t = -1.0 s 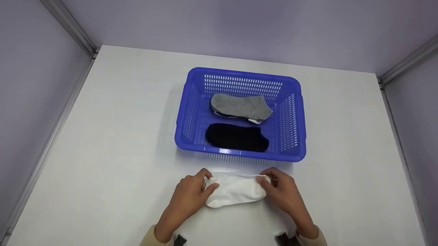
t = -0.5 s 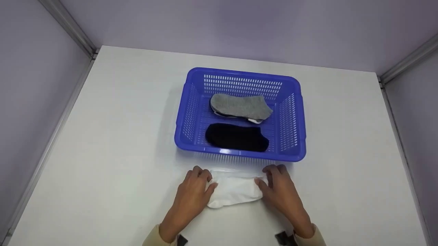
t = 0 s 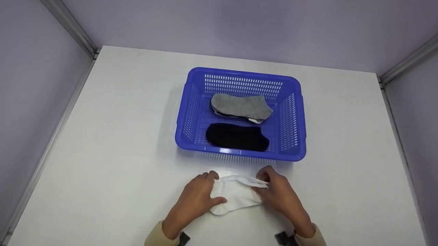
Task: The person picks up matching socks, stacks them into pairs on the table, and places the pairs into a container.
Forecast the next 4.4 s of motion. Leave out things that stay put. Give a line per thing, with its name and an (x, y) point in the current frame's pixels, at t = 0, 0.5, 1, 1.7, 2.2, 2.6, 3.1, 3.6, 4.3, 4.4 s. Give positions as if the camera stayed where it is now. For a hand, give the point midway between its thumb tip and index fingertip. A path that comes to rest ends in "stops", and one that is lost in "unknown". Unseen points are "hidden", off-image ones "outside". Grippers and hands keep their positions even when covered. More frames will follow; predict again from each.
pair of white socks: (237, 193) (239, 191) (236, 187) (240, 184) (227, 183) (234, 192) (241, 185) (246, 187) (250, 160) (250, 151)
left hand: (221, 187) (221, 183) (222, 177) (222, 175) (230, 171) (240, 178) (232, 173) (233, 193) (226, 152) (224, 142)
right hand: (256, 181) (259, 183) (261, 179) (267, 177) (261, 174) (238, 179) (242, 180) (257, 176) (277, 155) (281, 147)

